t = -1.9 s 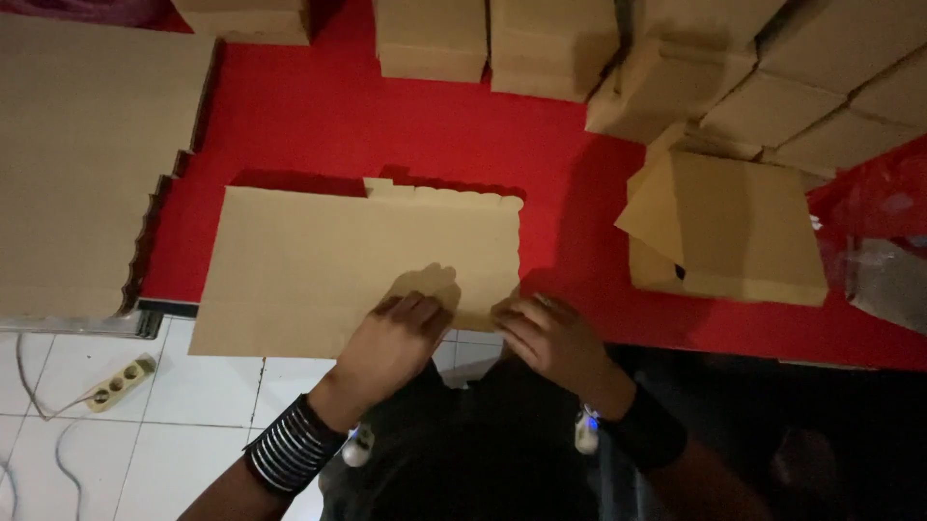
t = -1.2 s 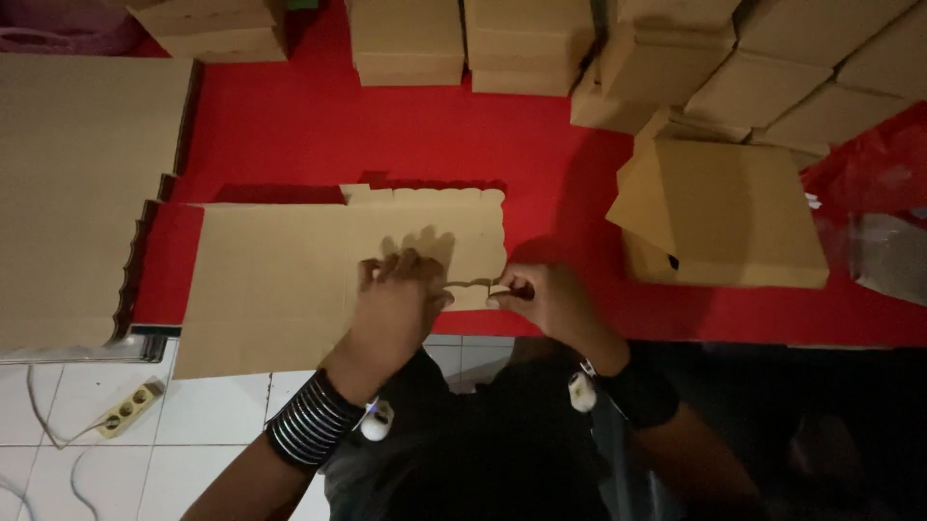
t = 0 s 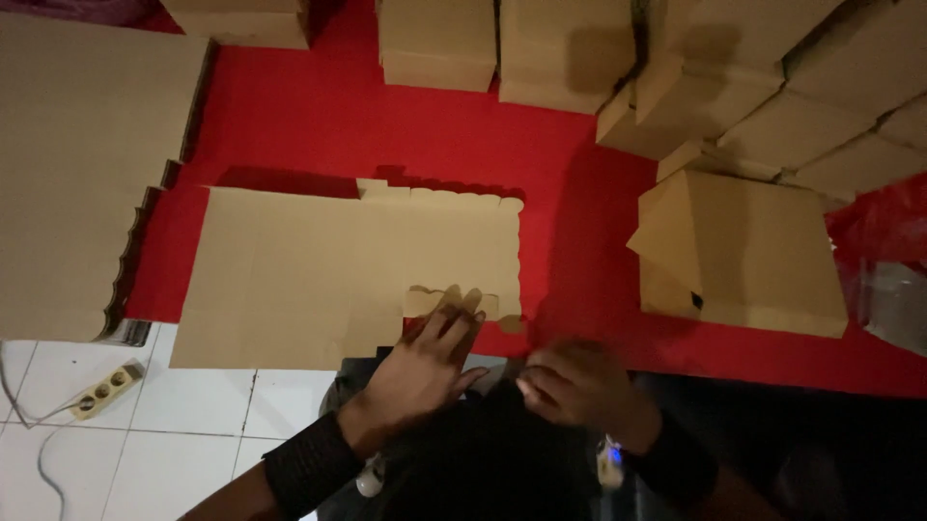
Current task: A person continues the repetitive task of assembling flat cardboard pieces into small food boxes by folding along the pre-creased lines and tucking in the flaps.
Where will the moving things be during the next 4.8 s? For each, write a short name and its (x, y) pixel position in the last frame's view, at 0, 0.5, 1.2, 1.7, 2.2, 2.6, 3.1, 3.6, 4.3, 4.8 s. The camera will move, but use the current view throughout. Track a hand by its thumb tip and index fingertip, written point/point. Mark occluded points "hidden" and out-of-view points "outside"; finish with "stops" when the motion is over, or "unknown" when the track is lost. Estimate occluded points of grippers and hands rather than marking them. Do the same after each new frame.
flat brown cardboard box blank: (352, 272) (352, 273) (376, 272) (386, 279) (388, 268) (415, 263) (426, 260) (423, 262) (425, 258) (451, 247)
left hand: (485, 374)/(483, 312) (494, 375)/(486, 320) (478, 370)/(465, 309) (479, 369)/(469, 314) (432, 385)/(434, 303) (423, 329)/(418, 305) (436, 312)/(414, 319) (448, 336)/(440, 299) (423, 374)/(410, 302) (406, 340)/(408, 322)
right hand: (522, 384)/(529, 379) (506, 353)/(502, 322) (497, 362)/(494, 324) (501, 363)/(499, 316) (501, 359)/(502, 312) (502, 343)/(516, 295) (463, 309)/(467, 299) (455, 301)/(457, 289) (459, 335)/(460, 316) (434, 363)/(443, 311)

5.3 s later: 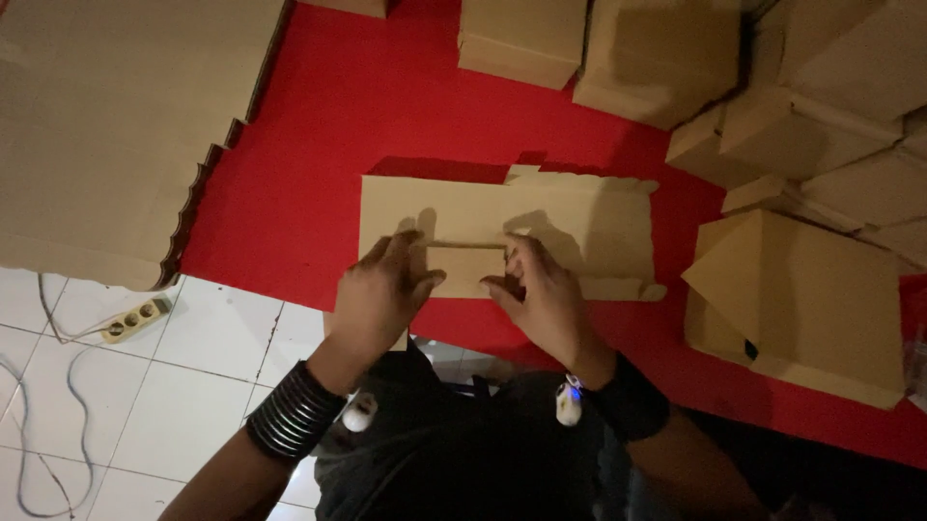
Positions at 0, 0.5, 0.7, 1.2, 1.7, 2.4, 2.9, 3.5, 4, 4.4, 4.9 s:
flat brown cardboard box blank: (504, 240) (507, 250) (508, 249) (510, 248) (495, 222) (498, 227) (497, 269) (437, 265) (447, 258) (444, 232) (429, 216)
left hand: (434, 283)/(419, 237) (459, 347)/(452, 293) (447, 347)/(429, 298) (373, 340)/(374, 304) (392, 290)/(358, 241) (388, 322)/(372, 318) (404, 393)/(422, 264) (344, 343)/(321, 350) (412, 370)/(418, 337) (401, 337)/(385, 326) (391, 290)/(394, 261)
right hand: (487, 285)/(504, 241) (471, 323)/(467, 300) (495, 335)/(495, 313) (496, 327)/(503, 311) (420, 333)/(421, 317) (459, 301)/(449, 259) (505, 355)/(507, 351) (535, 309)/(520, 305) (484, 406)/(481, 360) (500, 334)/(505, 322) (483, 294)/(485, 248)

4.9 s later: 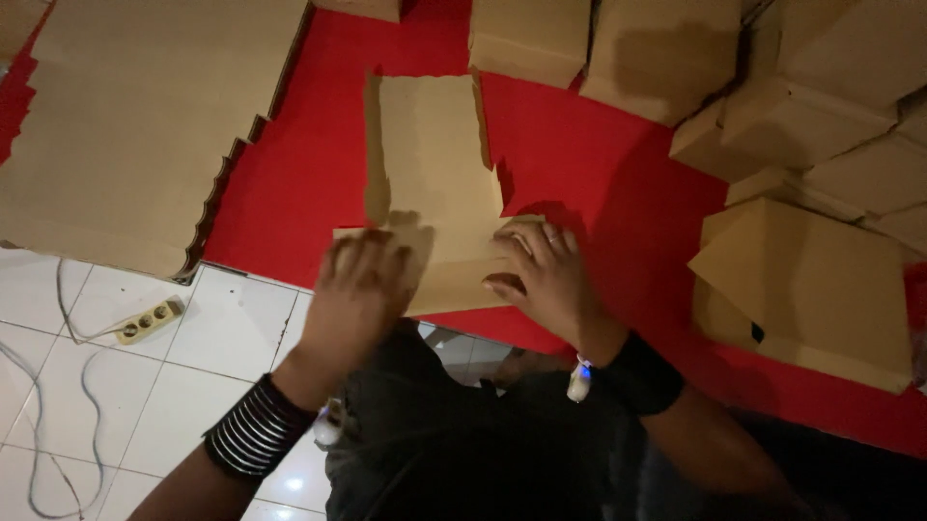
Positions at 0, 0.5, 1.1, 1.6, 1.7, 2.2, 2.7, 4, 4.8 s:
flat brown cardboard box blank: (439, 210) (440, 216) (444, 215) (435, 209) (434, 211) (448, 232) (463, 243) (473, 270) (488, 231)
left hand: (402, 281)/(405, 252) (456, 387)/(464, 303) (424, 347)/(409, 310) (411, 288)/(384, 196) (396, 287)/(375, 198) (408, 338)/(409, 307) (420, 339)/(382, 275) (399, 274)/(414, 278) (428, 266)/(375, 206)
right hand: (491, 287)/(493, 241) (489, 338)/(463, 311) (511, 336)/(505, 308) (503, 257)/(507, 208) (516, 257)/(506, 211) (530, 335)/(523, 310) (522, 272)/(491, 256) (536, 313)/(519, 299) (550, 292)/(565, 261)

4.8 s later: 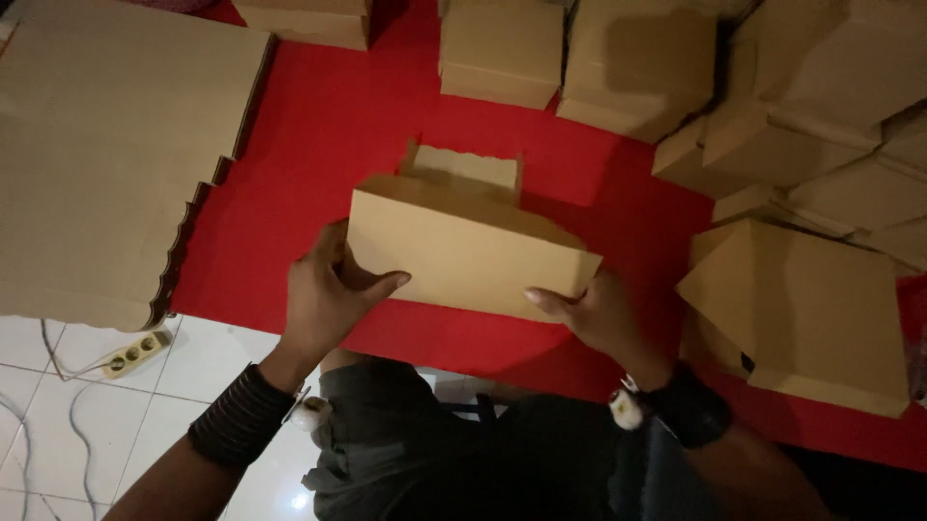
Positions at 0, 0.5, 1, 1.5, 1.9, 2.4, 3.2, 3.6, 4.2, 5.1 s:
flat brown cardboard box blank: (468, 243) (463, 246) (459, 241) (462, 236) (461, 231) (466, 226) (469, 202) (451, 271) (467, 251) (482, 229)
left hand: (409, 282)/(353, 223) (421, 279)/(415, 225) (450, 371)/(458, 302) (458, 366)/(463, 298) (456, 363)/(445, 295) (419, 343)/(383, 311) (375, 238)/(330, 134) (377, 401)/(389, 358) (413, 364)/(404, 318) (466, 352)/(450, 264)
right hand: (534, 302)/(549, 268) (521, 278)/(549, 271) (541, 274)/(575, 248) (480, 346)/(470, 308) (498, 344)/(491, 307) (526, 340)/(524, 308) (601, 257)/(644, 181) (560, 405)/(550, 372) (530, 214)/(567, 150) (543, 279)/(540, 280)

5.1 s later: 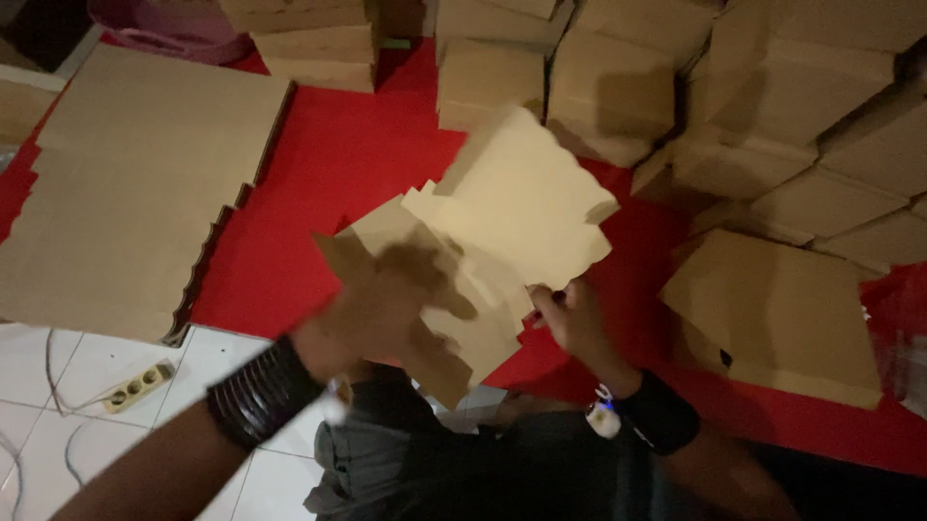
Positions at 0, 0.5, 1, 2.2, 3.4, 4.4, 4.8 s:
flat brown cardboard box blank: (478, 249) (464, 264) (428, 277) (454, 290) (447, 265) (443, 262) (438, 265)
left hand: (465, 359)/(449, 280) (428, 347)/(445, 322) (420, 355)/(435, 338) (390, 366)/(415, 351) (421, 307)/(416, 282) (458, 398)/(442, 338) (441, 395)/(426, 353)
right hand: (535, 295)/(533, 297) (531, 365)/(545, 351) (536, 348)/(531, 332) (552, 324)/(540, 325) (494, 320)/(522, 255) (503, 369)/(489, 340) (519, 366)/(512, 337)

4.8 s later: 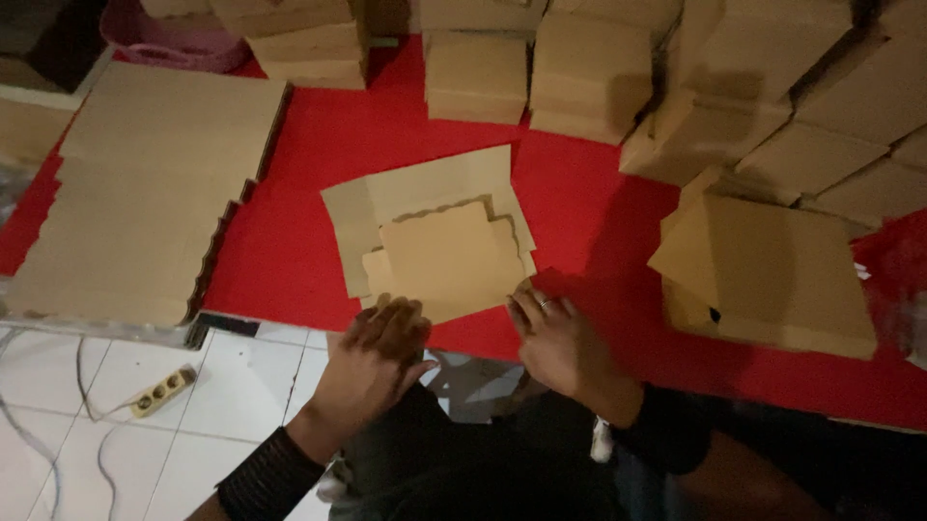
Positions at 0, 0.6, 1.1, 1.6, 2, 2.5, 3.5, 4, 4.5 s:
flat brown cardboard box blank: (435, 243) (438, 223) (428, 249) (411, 258) (421, 252) (424, 241) (434, 230) (439, 226) (447, 226)
left hand: (442, 364)/(426, 326) (420, 294)/(374, 207) (387, 324)/(375, 325) (403, 367)/(413, 353) (431, 368)/(408, 375) (428, 355)/(406, 348) (468, 383)/(458, 335) (479, 376)/(463, 336) (450, 370)/(447, 335)
right hand: (518, 338)/(510, 311) (481, 229)/(493, 191) (487, 294)/(484, 272) (491, 370)/(491, 360) (485, 358)/(494, 349) (481, 342)/(499, 335) (473, 361)/(474, 352) (488, 372)/(475, 351) (512, 374)/(495, 336)

